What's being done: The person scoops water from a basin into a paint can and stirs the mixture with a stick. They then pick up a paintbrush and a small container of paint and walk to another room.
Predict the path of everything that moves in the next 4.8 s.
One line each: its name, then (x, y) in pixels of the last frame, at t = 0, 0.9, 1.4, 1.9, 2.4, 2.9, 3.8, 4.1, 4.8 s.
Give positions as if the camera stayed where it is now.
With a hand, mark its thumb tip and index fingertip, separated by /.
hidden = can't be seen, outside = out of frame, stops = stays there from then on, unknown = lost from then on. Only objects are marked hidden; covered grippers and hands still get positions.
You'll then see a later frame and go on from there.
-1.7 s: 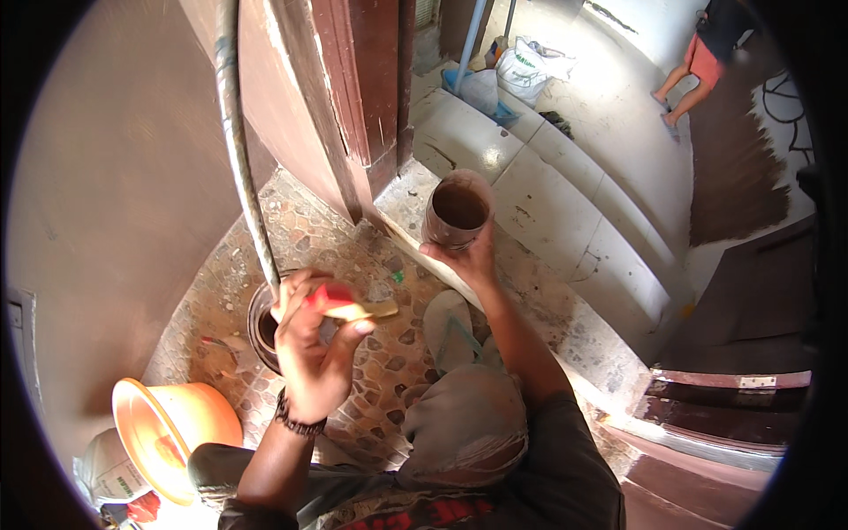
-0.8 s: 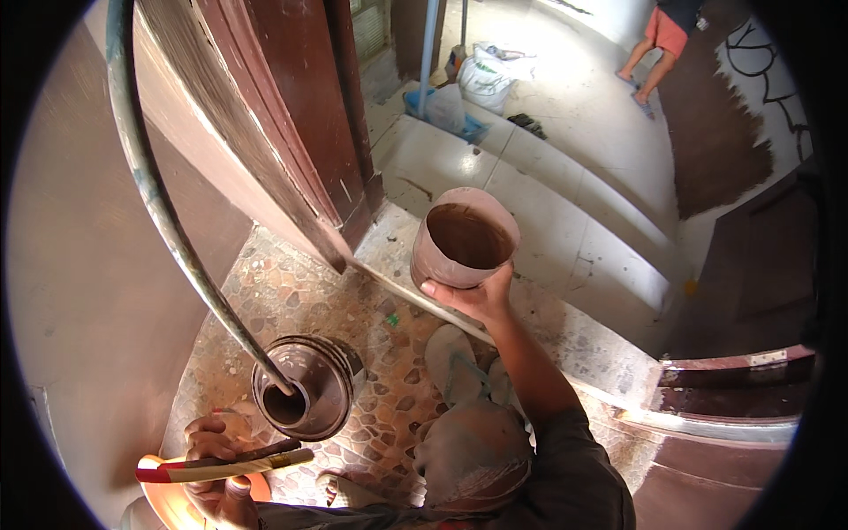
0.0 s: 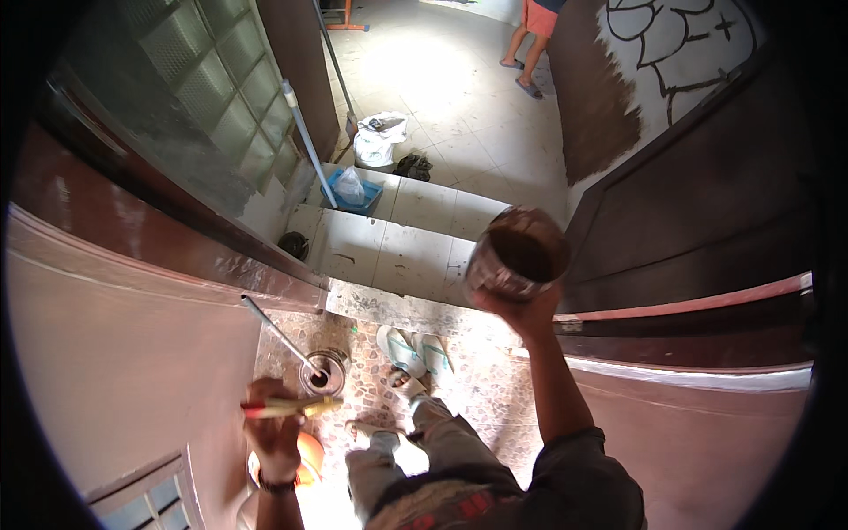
small plastic container of brown paint: (518, 256) (662, 57) (634, 18) (607, 2) outside outside outside stops
pair of red-tipped wooden paintbrushes: (292, 407) (368, 70) outside (425, 3) outside outside outside outside outside
left hand: (303, 414)/(292, 398) (365, 79)/(361, 66) outside (427, 3)/(424, 1) outside outside outside outside outside
right hand: (477, 297)/(518, 244) (645, 61)/(667, 63) (617, 14)/(638, 19) (595, 1)/(613, 4) outside outside outside stops

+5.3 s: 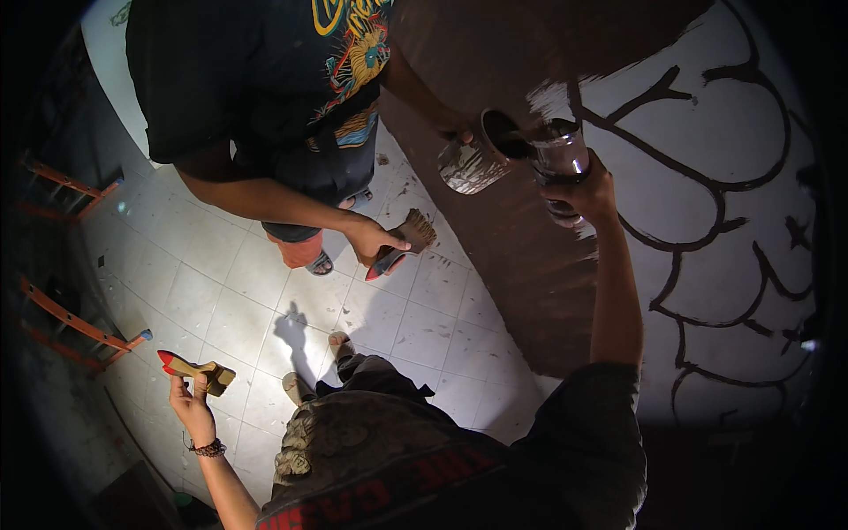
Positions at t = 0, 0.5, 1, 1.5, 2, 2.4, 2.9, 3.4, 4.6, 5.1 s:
small plastic container of brown paint: (560, 168) (563, 164) (568, 161) (570, 157) (572, 157) (569, 155) (559, 154) (536, 166) (102, 265) (80, 148)
pair of red-tipped wooden paintbrushes: (196, 371) (197, 373) (198, 371) (196, 369) (195, 371) (194, 371) (191, 374) (190, 379) (140, 377) (77, 267)
left hand: (200, 374)/(187, 360) (201, 375)/(190, 362) (201, 375)/(190, 362) (200, 372)/(187, 357) (199, 372)/(187, 359) (199, 372)/(189, 361) (196, 375)/(187, 366) (196, 383)/(186, 372) (145, 378)/(140, 378) (77, 261)/(75, 266)
right hand: (547, 190)/(571, 156) (552, 187)/(577, 152) (557, 186)/(581, 147) (561, 184)/(587, 142) (563, 186)/(589, 144) (561, 187)/(586, 151) (541, 170)/(566, 140) (518, 179)/(548, 154) (118, 313)/(92, 259) (77, 181)/(74, 140)

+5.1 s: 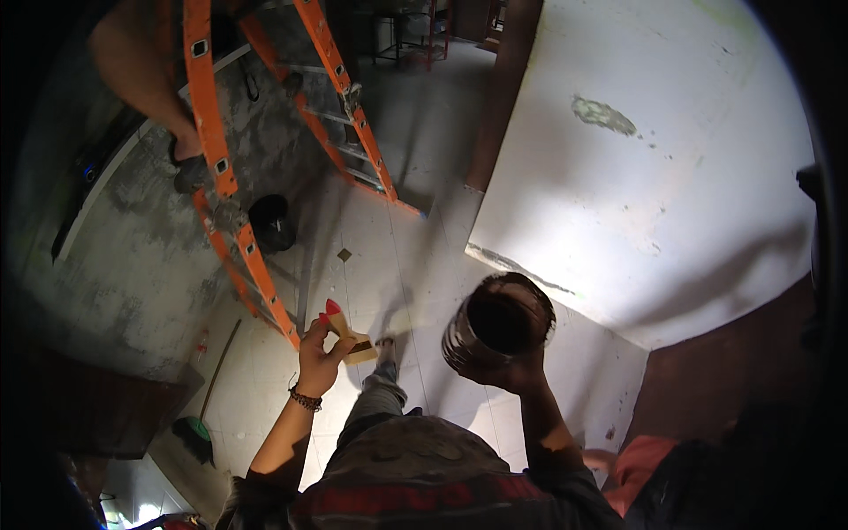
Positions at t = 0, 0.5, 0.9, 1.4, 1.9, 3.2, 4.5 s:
small plastic container of brown paint: (498, 325) (491, 143) (472, 85) (479, 52) (457, 19) outside outside
pair of red-tipped wooden paintbrushes: (344, 334) (398, 77) (419, 55) (416, 55) (408, 23) outside outside
left hand: (351, 332)/(342, 323) (398, 96)/(399, 95) (417, 67)/(414, 66) (415, 67)/(412, 69) (408, 37)/(405, 36) outside outside
right hand: (458, 364)/(496, 284) (465, 180)/(504, 148) (456, 107)/(478, 93) (465, 67)/(484, 58) (451, 32)/(468, 23) outside outside

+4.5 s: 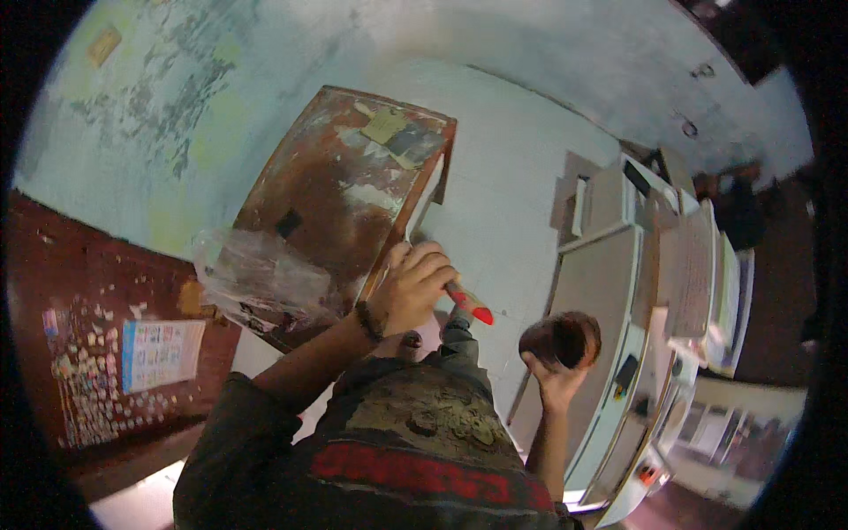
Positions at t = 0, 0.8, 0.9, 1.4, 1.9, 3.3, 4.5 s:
small plastic container of brown paint: (560, 343) (385, 141) (373, 140) (356, 136) (354, 129) (354, 129) hidden
pair of red-tipped wooden paintbrushes: (457, 294) (359, 167) (353, 155) (345, 108) (352, 103) (348, 118) (348, 118)
clear plastic bag with black print: (262, 280) (262, 280) (262, 280) (262, 280) (262, 280) (271, 281) (269, 320)
left hand: (436, 293)/(454, 278) (368, 207)/(363, 190) (358, 195)/(355, 178) (344, 153)/(349, 133) (348, 143)/(353, 126) (239, 247)/(212, 242) unknown
right hand: (526, 354)/(571, 326) (378, 172)/(386, 139) (365, 169)/(374, 136) (352, 160)/(362, 131) (372, 136)/(369, 138) (452, 223)/(460, 231) (386, 398)/(400, 341)

